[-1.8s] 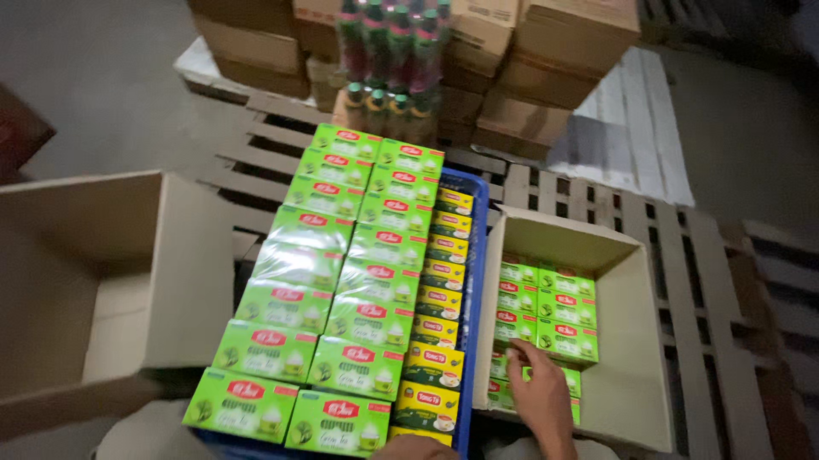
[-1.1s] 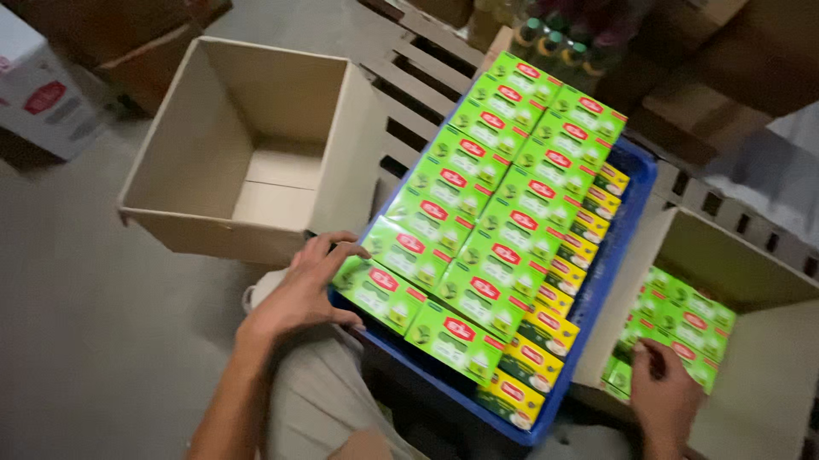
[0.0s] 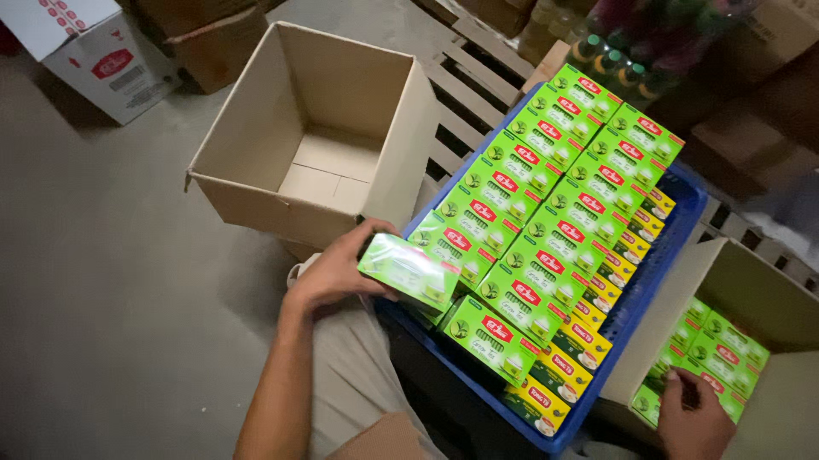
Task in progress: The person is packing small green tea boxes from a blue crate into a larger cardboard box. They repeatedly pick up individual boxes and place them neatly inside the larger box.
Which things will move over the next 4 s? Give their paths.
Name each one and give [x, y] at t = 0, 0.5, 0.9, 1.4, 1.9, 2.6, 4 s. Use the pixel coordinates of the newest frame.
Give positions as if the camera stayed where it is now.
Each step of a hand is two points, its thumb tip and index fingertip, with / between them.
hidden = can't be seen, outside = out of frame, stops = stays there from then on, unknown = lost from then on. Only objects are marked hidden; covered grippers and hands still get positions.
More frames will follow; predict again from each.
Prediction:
small green tea box: [409, 272] [423, 286] [564, 358] [637, 418] [760, 413] [665, 410] [668, 415]
left hand: [395, 298]/[397, 239] [414, 315]/[405, 238] [571, 383]/[579, 301] [662, 451]/[675, 372] [682, 453]/[698, 428] outside/[661, 449] outside/[651, 457]
right hand: [675, 375]/[677, 371] [658, 408]/[645, 401] [640, 439]/[639, 400] outside/[675, 410] [760, 447]/[808, 416] [682, 450]/[691, 397] [656, 445]/[695, 364]

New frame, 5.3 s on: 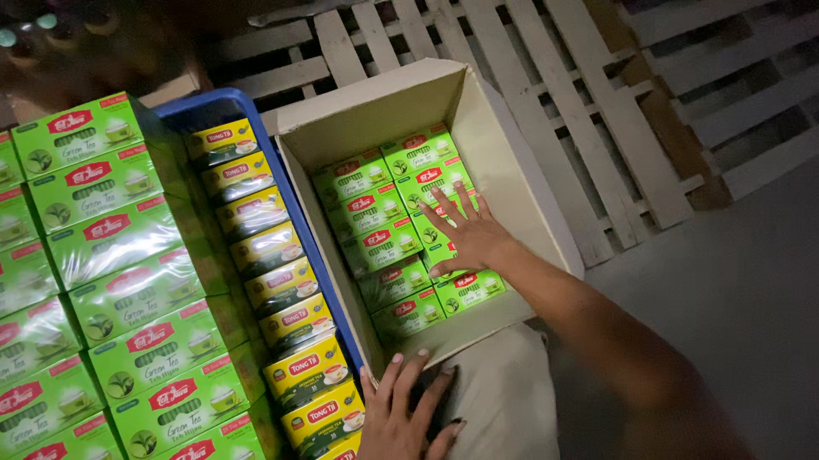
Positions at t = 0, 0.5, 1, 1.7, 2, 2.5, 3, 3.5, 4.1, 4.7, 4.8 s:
small green tea box: outside outside outside outside outside outside outside outside [431, 398] [400, 291] [397, 290]
left hand: [463, 424]/[449, 375] [462, 425]/[449, 375] [427, 459]/[428, 413] outside outside outside outside outside [362, 448]/[349, 378] [389, 404]/[382, 369] [388, 402]/[381, 367]
right hand: [432, 278]/[422, 205] [449, 207]/[449, 207] [399, 344]/[410, 345] outside/[391, 454] [378, 457]/[385, 444] [370, 457]/[380, 446] [371, 447]/[377, 443] outside [465, 373]/[440, 322] [415, 312]/[390, 264] [414, 309]/[387, 266]

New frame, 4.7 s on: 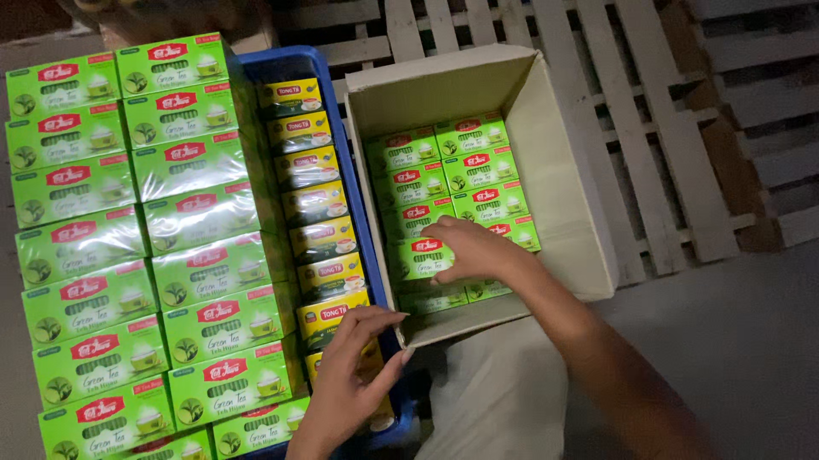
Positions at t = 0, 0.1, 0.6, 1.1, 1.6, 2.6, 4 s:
right hand: [438, 283]/[421, 235] [437, 282]/[418, 237] [443, 284]/[421, 230] [442, 280]/[425, 239] [465, 253]/[476, 244] [488, 258]/[500, 233] [467, 189]/[473, 179]

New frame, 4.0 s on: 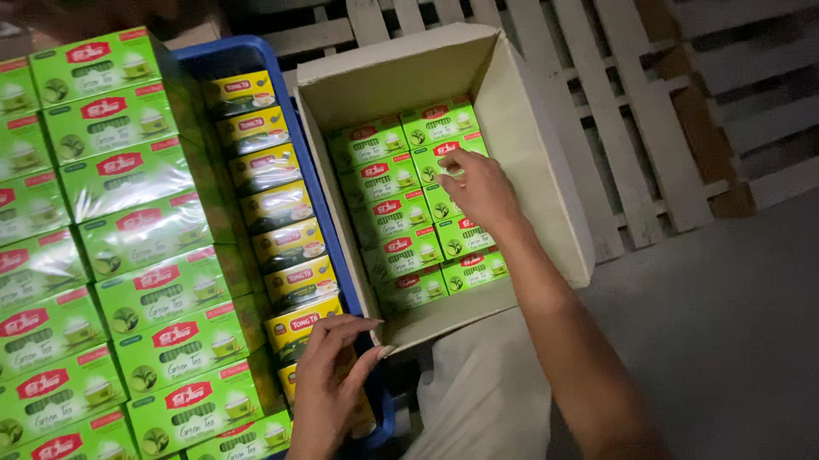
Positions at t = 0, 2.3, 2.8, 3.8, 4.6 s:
small green tea box: [73, 446] outside outside [335, 326] [473, 262]
left hand: [384, 349]/[376, 325] outside outside [319, 381]/[279, 298] [400, 365]/[408, 332]
right hand: [436, 181]/[442, 169] [456, 289]/[435, 275] [441, 312]/[418, 299] [368, 363]/[342, 278] [487, 288]/[456, 247]

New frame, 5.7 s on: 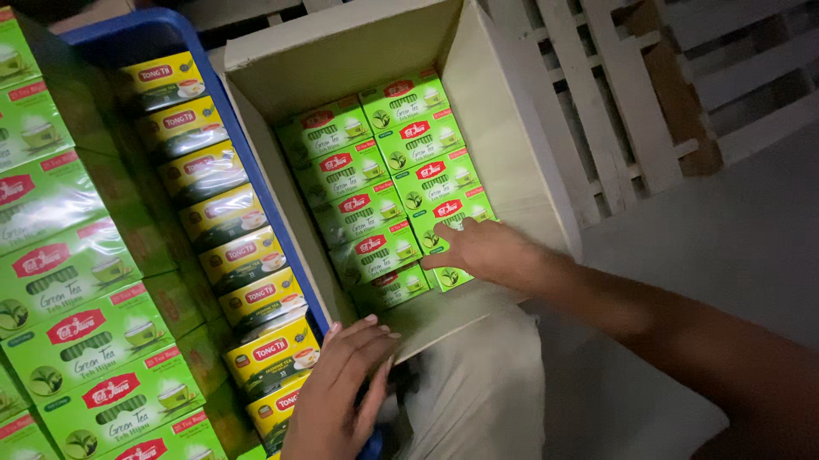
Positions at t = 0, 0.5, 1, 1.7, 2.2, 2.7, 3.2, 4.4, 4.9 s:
small green tea box: [461, 271] [460, 268] [462, 264] [464, 261] [471, 257] stops
small green tea box: [156, 450] [156, 450] [156, 450] [156, 450] [156, 450] [156, 450] [156, 450] [172, 459] outside
left hand: [387, 368]/[397, 342] [388, 368]/[400, 345] [390, 370]/[400, 345] [392, 369]/[401, 349] [398, 377]/[399, 366] [400, 378]/[402, 365] [390, 419]/[399, 383] outside outside
right hand: [455, 260]/[429, 262] [468, 258]/[432, 265] [505, 262]/[473, 267] [482, 252]/[486, 258] [474, 241]/[472, 250] [464, 237]/[434, 221] [435, 247]/[414, 215] [448, 239]/[440, 222] [434, 252]/[430, 233]

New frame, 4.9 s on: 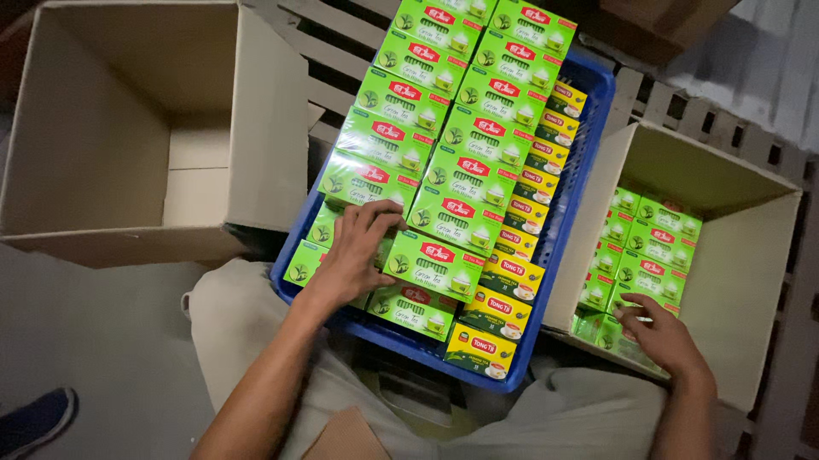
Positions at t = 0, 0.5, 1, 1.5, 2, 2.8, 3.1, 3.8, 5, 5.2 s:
small green tea box: [433, 266] [438, 266] [507, 270] [673, 299] [716, 296] [624, 297] [610, 303] [591, 310] [603, 308] [618, 306]
left hand: [400, 285]/[403, 227] [408, 295]/[406, 228] [463, 294]/[462, 224] [604, 302]/[606, 239] [607, 310]/[612, 249] [600, 338]/[616, 323] [571, 355]/[601, 344] [573, 345]/[588, 341] [575, 342]/[589, 292] [574, 341]/[589, 293]
right hand: [618, 313]/[618, 301] [619, 307]/[617, 298] [638, 287]/[634, 271] [657, 339]/[655, 273] [692, 317]/[685, 274] [590, 335]/[581, 289] [576, 343]/[577, 298] [563, 331]/[562, 306] [559, 332]/[577, 279] [569, 314]/[592, 292]

